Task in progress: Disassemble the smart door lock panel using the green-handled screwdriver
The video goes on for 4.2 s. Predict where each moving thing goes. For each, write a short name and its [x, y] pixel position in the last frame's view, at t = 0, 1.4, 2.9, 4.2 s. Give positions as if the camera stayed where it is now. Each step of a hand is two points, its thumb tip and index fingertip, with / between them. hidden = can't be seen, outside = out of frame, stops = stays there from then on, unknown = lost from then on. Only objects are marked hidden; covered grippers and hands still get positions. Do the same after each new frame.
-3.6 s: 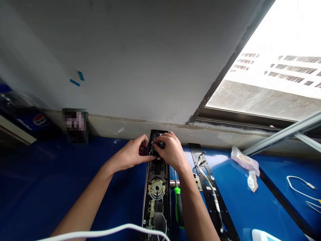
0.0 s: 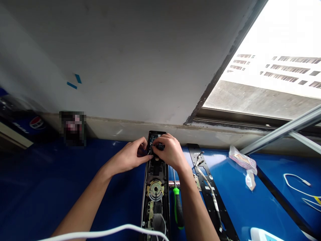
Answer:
left hand: [152, 155]/[146, 151] [152, 156]/[146, 151] [153, 156]/[146, 151] [155, 163]/[149, 152]
right hand: [155, 146]/[152, 146] [154, 146]/[152, 146] [154, 146]/[152, 144] [159, 150]/[158, 150]

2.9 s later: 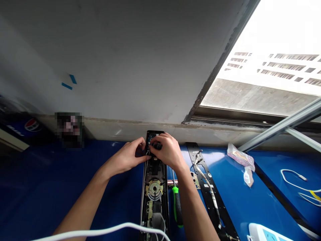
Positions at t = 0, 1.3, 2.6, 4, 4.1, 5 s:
thin white connector wire: hidden [148, 153] [151, 152] [151, 151] [151, 151] [154, 155]
left hand: [151, 156]/[144, 151] [154, 163]/[148, 152] [156, 166]/[150, 155] [157, 166]/[150, 155] [157, 166]/[150, 155] [155, 165]/[156, 159]
right hand: [152, 146]/[150, 144] [157, 149]/[156, 150] [157, 155]/[150, 149] [158, 156]/[148, 153] [159, 156]/[149, 153] [160, 162]/[156, 160]

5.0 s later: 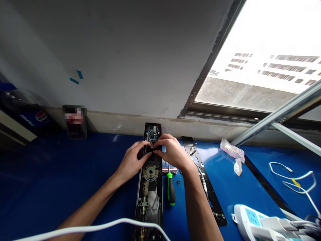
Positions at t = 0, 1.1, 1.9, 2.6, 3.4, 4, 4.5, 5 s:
green and black screwdriver: [171, 182] [171, 182] [170, 182] [208, 152] [199, 154] [201, 136] [180, 124] [181, 127]
small black screw: hidden hidden hidden hidden hidden [183, 156] [156, 147] [152, 146]
left hand: [151, 152]/[152, 147] [152, 152]/[150, 145] [159, 154]/[160, 149] [181, 172]/[180, 175] [180, 171]/[175, 169] [175, 163]/[176, 160] [156, 151]/[157, 149] [154, 150]/[154, 150]
right hand: [156, 150]/[153, 148] [158, 149]/[155, 150] [168, 179]/[171, 174] [202, 146]/[205, 141] [193, 151]/[196, 148] [194, 131]/[199, 127] [173, 121]/[183, 109] [179, 115]/[195, 113]

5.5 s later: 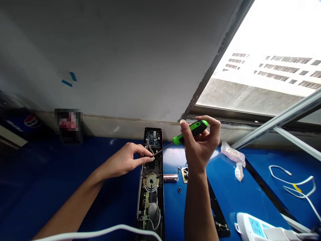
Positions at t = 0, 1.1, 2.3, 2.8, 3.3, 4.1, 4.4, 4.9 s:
green and black screwdriver: [183, 137] [178, 128] [150, 132] [148, 133] [149, 137] stops
left hand: [154, 160]/[155, 159] [152, 155]/[158, 145] [147, 156]/[149, 141] [147, 157]/[148, 137] [148, 157]/[148, 141] stops
right hand: [182, 125]/[197, 121] [174, 125]/[188, 108] [146, 136]/[146, 116] [150, 133]/[143, 117] [150, 134]/[145, 123] [152, 134]/[149, 121] [151, 135]/[148, 123] [154, 133]/[147, 121]

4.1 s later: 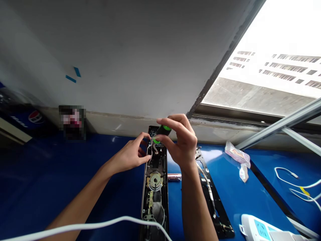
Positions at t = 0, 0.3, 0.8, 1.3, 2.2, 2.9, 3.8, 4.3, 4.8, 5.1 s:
green and black screwdriver: [160, 135] [160, 135] [158, 135] [157, 135] [157, 135] [187, 132] [205, 152] [209, 151] [205, 149] [204, 149]
left hand: [152, 156]/[152, 139] [152, 156]/[152, 139] [152, 156]/[152, 139] [153, 156]/[152, 139] [153, 156]/[152, 137] [150, 148]/[148, 135] [183, 162]/[184, 161] [182, 170]/[182, 173] [182, 171]/[181, 173] [181, 170]/[178, 173]
right hand: [159, 132]/[157, 119] [158, 133]/[156, 121] [162, 132]/[155, 119] [162, 134]/[154, 119] [157, 140]/[149, 125] [184, 132]/[196, 114] [200, 150]/[202, 139] [205, 150]/[206, 141] [202, 147]/[203, 140] [201, 147]/[202, 140]

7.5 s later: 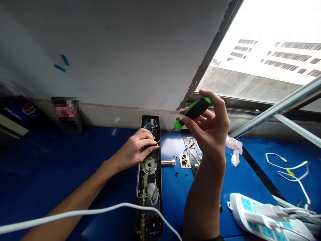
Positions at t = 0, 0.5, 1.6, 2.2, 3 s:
green and black screwdriver: [185, 119] [170, 125] [161, 126] [157, 129] [162, 129]
left hand: [157, 148]/[159, 146] [151, 148]/[154, 140] [152, 149]/[155, 142] [151, 147]/[154, 133] [152, 147]/[155, 136]
right hand: [182, 120]/[200, 93] [166, 128]/[167, 112] [160, 130]/[152, 116] [157, 129]/[147, 115] [162, 127]/[157, 117]

